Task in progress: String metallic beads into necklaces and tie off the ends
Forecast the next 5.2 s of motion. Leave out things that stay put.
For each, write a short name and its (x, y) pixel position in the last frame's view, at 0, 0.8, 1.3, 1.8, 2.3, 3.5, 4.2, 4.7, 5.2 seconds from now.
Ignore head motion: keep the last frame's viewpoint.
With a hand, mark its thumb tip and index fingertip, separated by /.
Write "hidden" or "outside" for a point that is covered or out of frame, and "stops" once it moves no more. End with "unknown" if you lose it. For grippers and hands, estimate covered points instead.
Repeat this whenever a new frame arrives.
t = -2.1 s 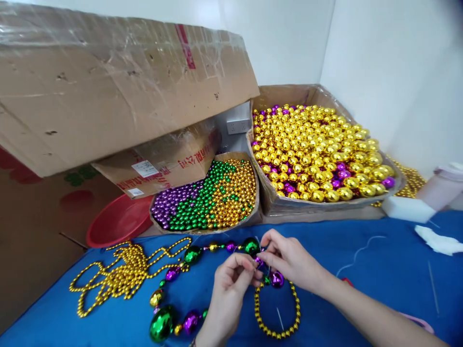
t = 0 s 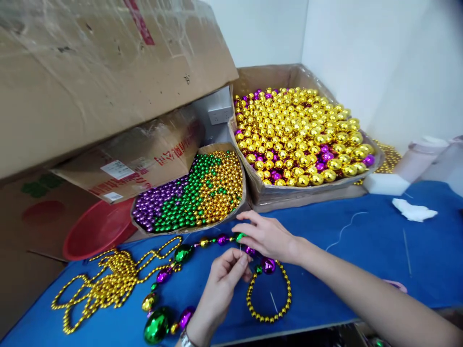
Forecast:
green, purple and gold bead necklace: (210, 280) (211, 278) (209, 280) (208, 281) (209, 282) (211, 281) (247, 264) (243, 255) (232, 274)
pink thread snips: (394, 286) (394, 286) (394, 286) (394, 286) (394, 286) (394, 286) (394, 286) (394, 286) (355, 266)
left hand: (248, 256)/(250, 264) (250, 259)/(252, 262) (245, 270)/(252, 263) (248, 260)/(252, 262) (246, 258)/(245, 269) (251, 255)/(255, 262) (269, 261)/(265, 249) (243, 242)/(235, 229) (273, 273)/(271, 254)
right hand: (244, 239)/(236, 234) (255, 267)/(250, 262) (253, 259)/(249, 264) (258, 262)/(264, 266) (281, 247)/(276, 256) (262, 269)/(266, 279) (264, 198)/(259, 214) (373, 254)/(366, 253) (365, 267)/(347, 260)

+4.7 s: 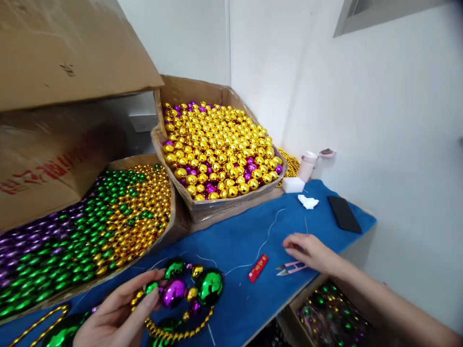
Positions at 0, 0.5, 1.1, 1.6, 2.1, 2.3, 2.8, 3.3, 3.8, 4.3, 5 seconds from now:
green, purple and gold bead necklace: (159, 308) outside outside outside outside (133, 343) outside outside outside outside outside
pink thread snips: (294, 267) (278, 265) (205, 293) (206, 297) (260, 280) (270, 288) (272, 292) stops
flat red lighter: (258, 268) (258, 268) (258, 268) (258, 268) (258, 268) (258, 268) (240, 271) (207, 282) (206, 281) (211, 278) (267, 269)
left hand: (159, 290)/(153, 273) (198, 316)/(199, 290) (192, 331)/(192, 291) (195, 334)/(197, 293) (151, 314)/(148, 275) (167, 314)/(165, 275) (198, 325)/(200, 279) (201, 326)/(196, 266) (200, 326)/(196, 266) (198, 318)/(191, 267) (102, 251)/(72, 220)
right hand: (287, 250)/(283, 251) (284, 263)/(274, 261) (206, 298)/(206, 310) (204, 303)/(205, 314) (264, 284)/(257, 279) (268, 279)/(261, 274) (246, 278)/(235, 275) (202, 293)/(212, 285) (202, 295)/(209, 282) (207, 297)/(210, 276) outside/(149, 346)

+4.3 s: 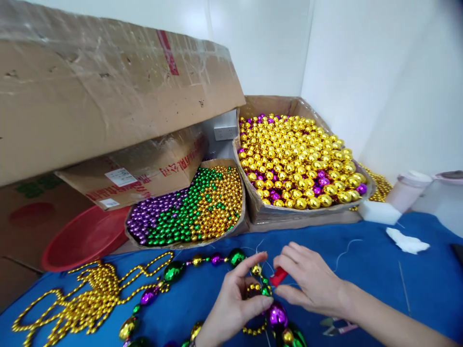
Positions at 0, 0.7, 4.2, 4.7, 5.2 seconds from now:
green, purple and gold bead necklace: (221, 299) (208, 311) hidden hidden hidden
flat red lighter: (279, 276) (336, 300) stops
long white thread: (340, 255) (340, 255) (340, 255) (340, 255) (238, 273)
left hand: (273, 303)/(263, 258) (240, 220)/(220, 196) outside (207, 330)/(215, 326) outside
right hand: (278, 290)/(278, 274) (242, 310)/(240, 301) unknown

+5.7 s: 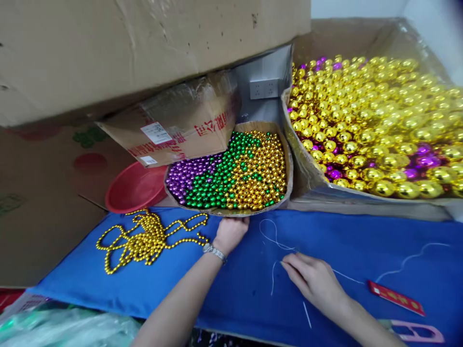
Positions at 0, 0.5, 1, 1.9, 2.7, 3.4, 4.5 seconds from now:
long strand of small gold beads: (145, 241) (145, 241) (145, 241) (142, 247) (139, 247) (137, 248) (135, 253)
long white thread: (281, 247) (283, 247) (284, 247) (278, 251) (277, 250) (273, 270) (273, 258)
left hand: (242, 224)/(246, 216) (236, 224)/(242, 218) (246, 222)/(248, 220) (233, 264)/(232, 259) (228, 266)/(223, 245) (242, 273)/(243, 263) (231, 285)/(234, 297)
right hand: (288, 266)/(283, 268) (294, 264)/(289, 267) (295, 259)/(291, 263) (257, 297)/(251, 298) (257, 322)/(257, 326) (254, 261)/(255, 270) (243, 299)/(233, 305)

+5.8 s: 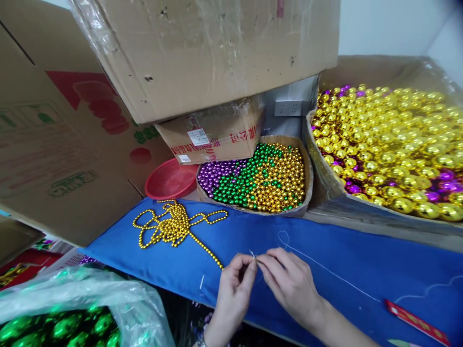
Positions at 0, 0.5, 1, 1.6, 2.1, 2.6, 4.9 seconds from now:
long strand of small gold beads: (174, 227) (174, 225) (176, 225) (178, 225) (169, 226) (161, 232) (172, 235)
long white thread: (297, 252) (308, 254) (315, 254) (308, 251) (311, 252) hidden (331, 263)
left hand: (256, 261)/(261, 266) (260, 264)/(268, 262) (266, 255)/(267, 266) (265, 258)/(264, 270) (243, 248)/(247, 251) (202, 239)/(210, 224) (189, 226)/(189, 218)
right hand: (265, 267)/(257, 261) (268, 259)/(261, 262) (274, 242)/(270, 251) (283, 230)/(283, 235) (264, 233)/(261, 224) (237, 236)/(240, 244) unknown

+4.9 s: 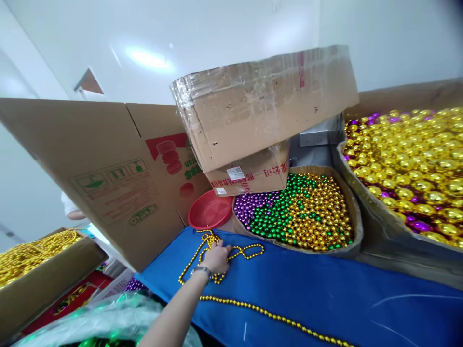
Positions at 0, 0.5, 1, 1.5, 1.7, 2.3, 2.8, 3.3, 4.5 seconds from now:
long strand of small gold beads: (216, 265) (199, 261) (174, 255) (216, 260) (224, 255) (327, 268) (331, 307) (327, 312) (233, 290)
long white thread: (405, 301) (405, 301) (405, 301) (405, 301) (405, 301) outside outside outside (438, 322)
left hand: (231, 257)/(230, 249) (197, 234)/(193, 232) (158, 211)/(154, 212) (216, 219)/(215, 217) (317, 242)/(320, 233) (358, 203)/(337, 217) (412, 284)/(402, 298) (402, 305)/(389, 306) (260, 326)/(259, 329)

